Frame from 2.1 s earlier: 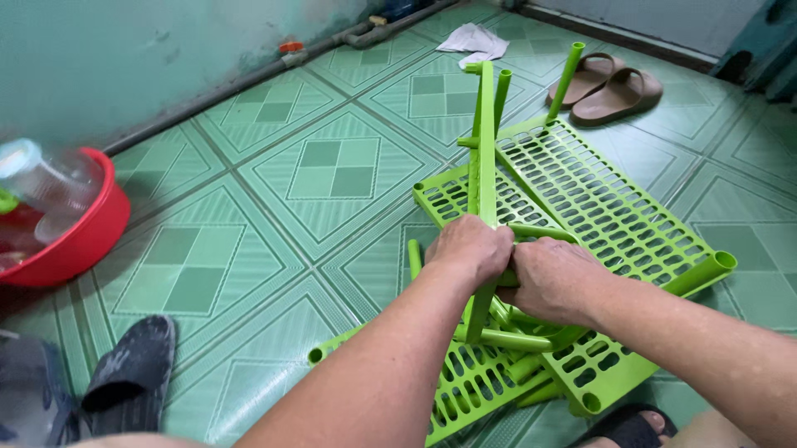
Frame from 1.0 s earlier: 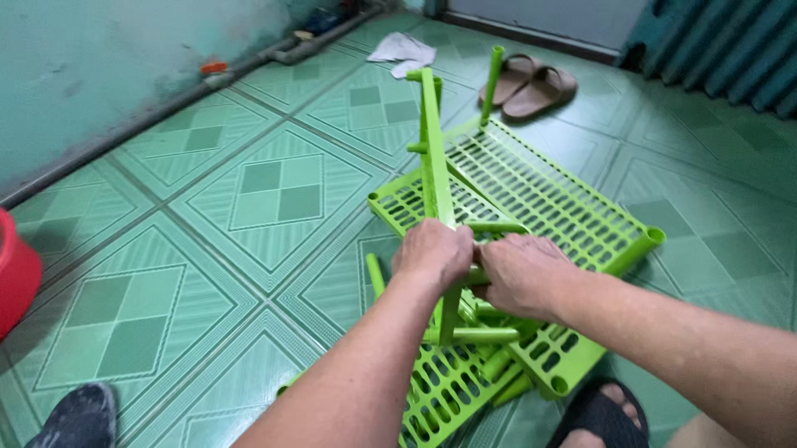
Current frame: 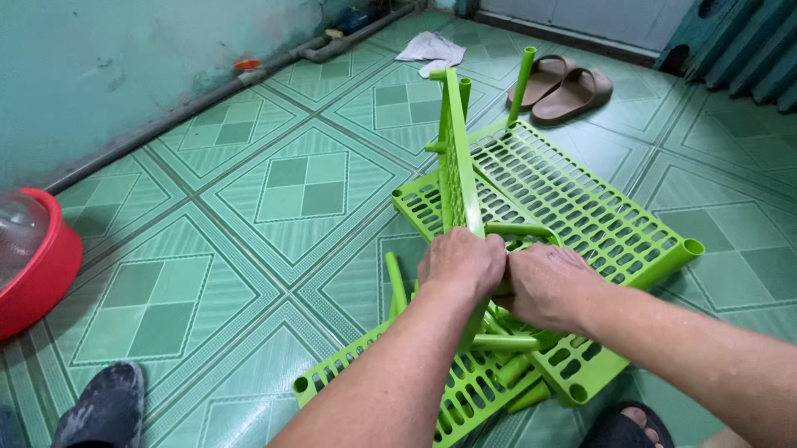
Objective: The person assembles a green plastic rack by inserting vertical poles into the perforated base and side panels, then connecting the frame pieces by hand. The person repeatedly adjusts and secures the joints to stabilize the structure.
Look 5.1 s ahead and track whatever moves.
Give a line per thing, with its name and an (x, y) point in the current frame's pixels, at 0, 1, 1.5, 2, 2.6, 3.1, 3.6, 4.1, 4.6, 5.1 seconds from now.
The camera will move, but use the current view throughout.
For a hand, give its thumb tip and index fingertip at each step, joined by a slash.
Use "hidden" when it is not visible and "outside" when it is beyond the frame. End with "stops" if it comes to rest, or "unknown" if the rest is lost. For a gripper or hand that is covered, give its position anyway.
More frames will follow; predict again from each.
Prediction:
green perforated panel with U-shaped handle: (458, 199) (450, 208) (457, 208) (461, 210) (472, 213) (453, 218) (451, 206) (452, 203) (447, 203) (449, 209)
green perforated shelf panel: (458, 388) (458, 388) (458, 388) (458, 388) (401, 353) (335, 345) stops
left hand: (490, 240)/(473, 255) (469, 232)/(454, 256) (452, 218)/(451, 269) (423, 447)/(414, 444) (379, 396)/(381, 393) (411, 216)/(422, 242) (477, 233)/(459, 242) (476, 223)/(465, 254) (472, 219)/(450, 243) (468, 248)/(454, 258)
right hand: (503, 302)/(519, 294) (485, 319)/(481, 317) (487, 328)/(479, 321) (489, 332)/(492, 310) (497, 340)/(498, 330) (492, 310)/(492, 310) (497, 314)/(492, 312) (494, 300)/(496, 290) (489, 287)/(492, 270) (474, 308)/(487, 294)

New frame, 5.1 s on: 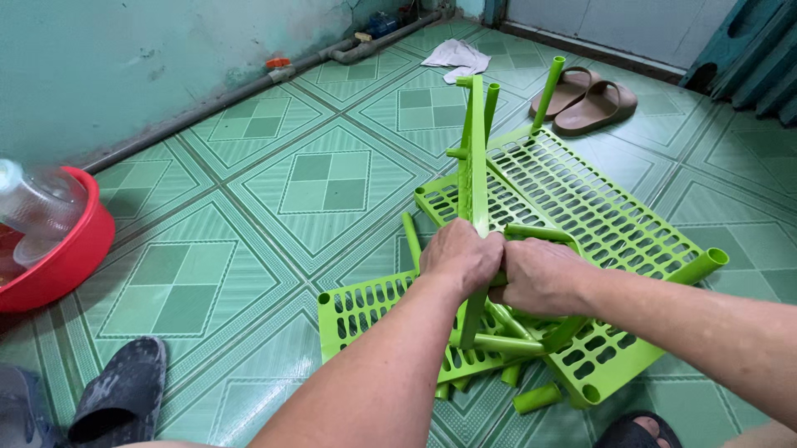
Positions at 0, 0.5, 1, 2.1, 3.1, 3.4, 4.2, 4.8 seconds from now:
green perforated panel with U-shaped handle: (476, 202) (501, 202) (472, 196) (465, 187) (456, 164) (437, 194) (429, 201) (428, 201)
left hand: (493, 239)/(477, 250) (502, 225)/(480, 253) (482, 215)/(465, 247) (451, 195)/(441, 178) (475, 227)/(485, 144) (483, 236)/(487, 156) (484, 225)/(476, 176) (497, 203)/(494, 163)
right hand: (494, 298)/(508, 287) (501, 335)/(503, 335) (489, 296)/(504, 284) (482, 242)/(501, 247) (486, 220)/(508, 229) (501, 248)/(516, 254) (491, 216)/(507, 229) (505, 208)/(523, 210)

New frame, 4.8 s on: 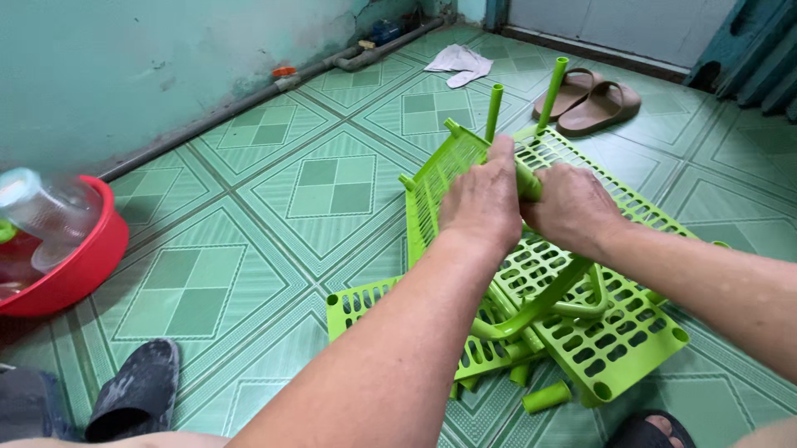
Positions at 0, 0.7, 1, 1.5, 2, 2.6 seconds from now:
left hand: (504, 200)/(500, 160) (526, 226)/(495, 202) (496, 238)/(465, 232) (478, 247)/(462, 242) (464, 234)/(458, 247) (467, 237)/(457, 238)
right hand: (512, 205)/(530, 207) (504, 257)/(508, 256) (487, 299)/(486, 286) (481, 308)/(478, 300) (478, 275)/(493, 270) (482, 281)/(503, 277)

